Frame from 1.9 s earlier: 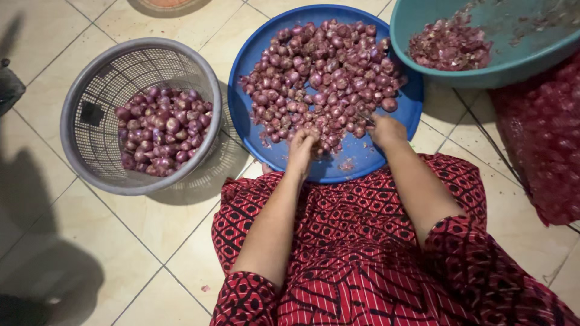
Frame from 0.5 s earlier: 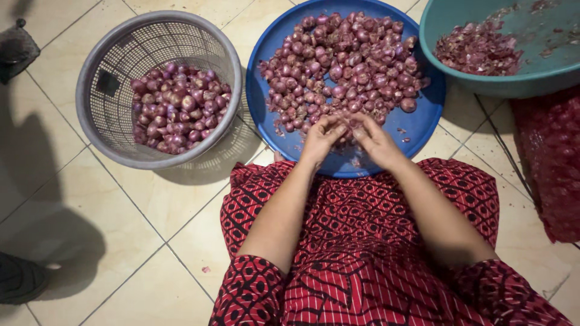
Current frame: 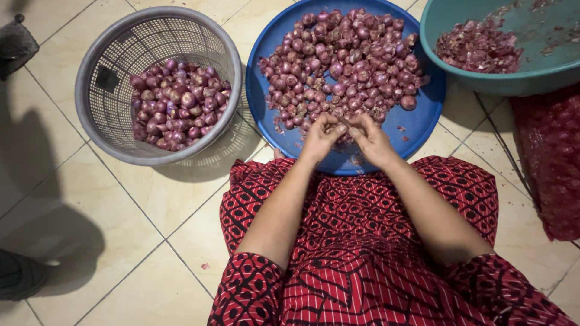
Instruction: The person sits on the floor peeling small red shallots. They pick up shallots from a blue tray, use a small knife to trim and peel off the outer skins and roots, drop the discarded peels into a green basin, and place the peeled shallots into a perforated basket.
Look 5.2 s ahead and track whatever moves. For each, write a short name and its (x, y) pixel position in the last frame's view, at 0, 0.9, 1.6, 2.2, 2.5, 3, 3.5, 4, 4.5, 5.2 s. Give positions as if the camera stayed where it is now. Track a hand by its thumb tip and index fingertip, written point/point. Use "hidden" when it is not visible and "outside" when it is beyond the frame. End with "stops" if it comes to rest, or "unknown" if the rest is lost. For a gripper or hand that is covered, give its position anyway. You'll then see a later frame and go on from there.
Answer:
small knife with green handle: (349, 124) (357, 133) hidden hidden hidden (362, 109) (363, 112) (355, 122) (360, 106) (344, 111)
small red shallot: (341, 128) (347, 126) hidden hidden (328, 133) (337, 123) (340, 126) (334, 123) (228, 72) hidden
small red shallot: hidden hidden hidden hidden hidden hidden hidden hidden (262, 103) (329, 116)
left hand: (343, 127)/(339, 122) (353, 125)/(341, 118) (326, 125)/(318, 108) (326, 137)/(322, 129) (328, 137)/(320, 126) (336, 129)/(334, 116) (335, 132)/(336, 119) (337, 126)/(337, 117) (241, 95)/(244, 83) (326, 120)/(323, 109)
right hand: (351, 130)/(351, 123) (360, 127)/(359, 123) (343, 133)/(351, 119) (341, 136)/(344, 124) (338, 146)/(344, 125) (348, 124)/(349, 111) (350, 124)/(347, 120) (340, 130)/(342, 112) (350, 120)/(349, 117) (350, 114)/(343, 105)

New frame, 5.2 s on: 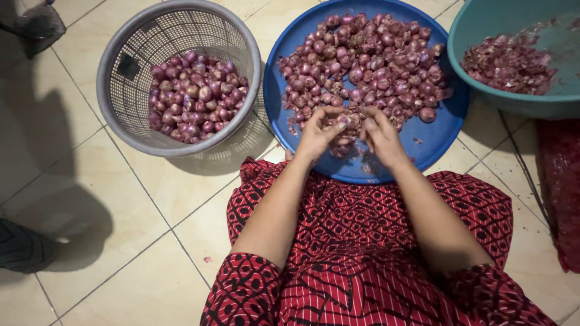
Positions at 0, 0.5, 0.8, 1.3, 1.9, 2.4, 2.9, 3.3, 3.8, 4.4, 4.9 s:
small knife with green handle: (361, 118) (350, 120) (350, 122) (354, 125) (367, 130) (378, 128) (357, 126) (365, 119) (362, 118) (369, 130) (381, 127)
small red shallot: (344, 121) (340, 116) (341, 119) (346, 123) (351, 126) (348, 125) (347, 124) (349, 122) (352, 125) (353, 134) (354, 128)
left hand: (341, 125)/(339, 114) (339, 121)/(331, 109) (343, 124)/(331, 114) (346, 129)/(335, 119) (348, 128)/(349, 119) (344, 125)/(350, 120) (343, 128)/(347, 123) (344, 126)/(346, 120) (344, 125)/(348, 121) (353, 140)/(353, 125) (346, 129)/(351, 118)
right hand: (366, 122)/(360, 111) (354, 135)/(353, 115) (354, 135)/(355, 119) (356, 133)/(355, 122) (362, 130)/(365, 129) (368, 137)/(370, 128) (362, 134)/(356, 125) (372, 129)/(365, 117) (369, 129)/(362, 120) (361, 134)/(363, 129) (366, 140)/(367, 132)

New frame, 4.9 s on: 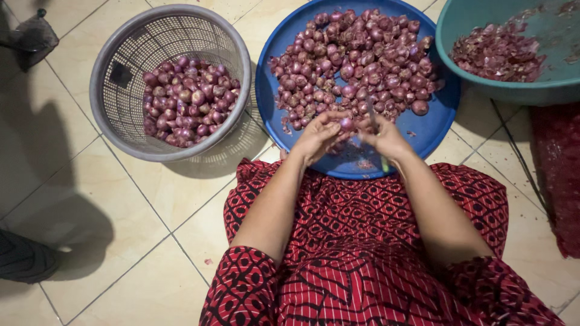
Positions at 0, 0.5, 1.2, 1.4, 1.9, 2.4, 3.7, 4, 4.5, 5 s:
small knife with green handle: (374, 122) (351, 121) (357, 117) (359, 115) (372, 129) hidden (339, 122) (348, 125) (355, 125) (364, 127)
small red shallot: (347, 124) (340, 118) (343, 120) (343, 120) (306, 100) hidden hidden hidden hidden hidden
small red shallot: hidden hidden hidden hidden hidden hidden (332, 124) (340, 128) (346, 130) (358, 136)
left hand: (339, 126)/(343, 115) (333, 120)/(335, 118) (334, 120)/(339, 114) (339, 123)/(342, 115) (313, 104)/(308, 95) (324, 113)/(319, 101) (336, 125)/(330, 119) (342, 131)/(338, 124) (340, 130)/(342, 123) (350, 133)/(351, 132)
right hand: (360, 136)/(361, 128) (352, 131)/(347, 115) (361, 123)/(354, 114) (365, 123)/(358, 117) (360, 134)/(366, 130) (337, 153)/(345, 141) (345, 132)/(346, 122) (347, 127)/(348, 124) (356, 131)/(353, 128) (372, 134)/(365, 133)

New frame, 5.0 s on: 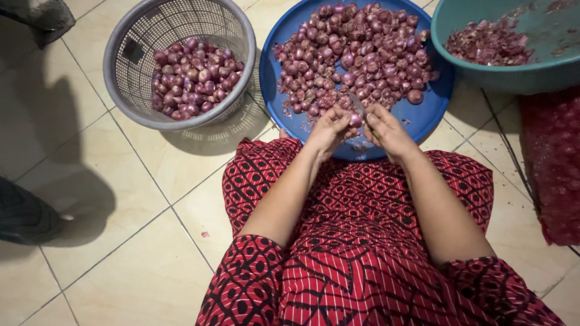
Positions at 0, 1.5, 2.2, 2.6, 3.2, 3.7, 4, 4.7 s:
small knife with green handle: (360, 109) (357, 109) (344, 111) (358, 112) (356, 111) (370, 106) (353, 113) (370, 118)
small red shallot: (354, 120) (342, 116) (334, 117) (338, 118) (333, 117) (341, 117) (343, 115) hidden
left hand: (347, 117)/(348, 116) (349, 118)/(347, 109) (343, 116)/(340, 110) (347, 120)/(346, 110) (347, 122)/(342, 107) (347, 118)/(345, 110) (343, 117)/(341, 109) (312, 94)/(316, 87)
right hand: (367, 115)/(361, 115) (352, 114)/(353, 106) (351, 119)/(350, 109) (360, 111)/(357, 107) (363, 115)/(356, 112) (360, 114)/(357, 110) (359, 115)/(353, 111) (369, 110)/(365, 109)

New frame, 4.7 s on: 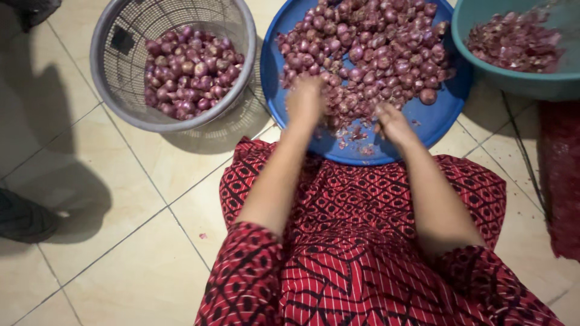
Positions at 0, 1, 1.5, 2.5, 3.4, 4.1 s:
small knife with green handle: (378, 118) (371, 108) (355, 108) stops
left hand: (317, 91)/(321, 84) (353, 116)/(352, 107) (351, 114)/(345, 104) (349, 110)/(350, 102) (356, 119)/(354, 104) (353, 121)/(351, 101)
right hand: (377, 109)/(373, 107) (371, 111)/(367, 105) (360, 120)/(361, 107) (369, 117)/(362, 109) (369, 116)/(364, 106) (367, 118)/(360, 110)

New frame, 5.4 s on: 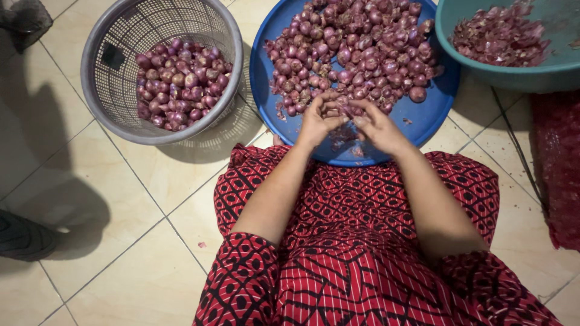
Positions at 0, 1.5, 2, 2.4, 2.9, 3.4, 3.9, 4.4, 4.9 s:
small knife with green handle: (350, 110) (369, 113) (372, 107) (375, 102) (366, 102) (356, 115) (354, 120) (350, 121) (345, 121)
small red shallot: hidden hidden (339, 105) (351, 106) (348, 111) (345, 118) (344, 120) (339, 122) (334, 123)
left hand: (345, 119)/(337, 95) (310, 104)/(310, 96) (344, 103)/(343, 97) (349, 108)/(352, 96) (344, 120)/(342, 104) (339, 122)/(340, 112) (341, 127)/(341, 111) (341, 125)/(339, 111) (343, 125)/(339, 116)
right hand: (358, 119)/(352, 106) (363, 117)/(369, 108) (356, 116)/(362, 103) (363, 109)/(363, 101) (367, 115)/(363, 104) (361, 127)/(353, 119) (361, 129)/(353, 119) (355, 133)/(353, 115) (353, 132)/(353, 121)

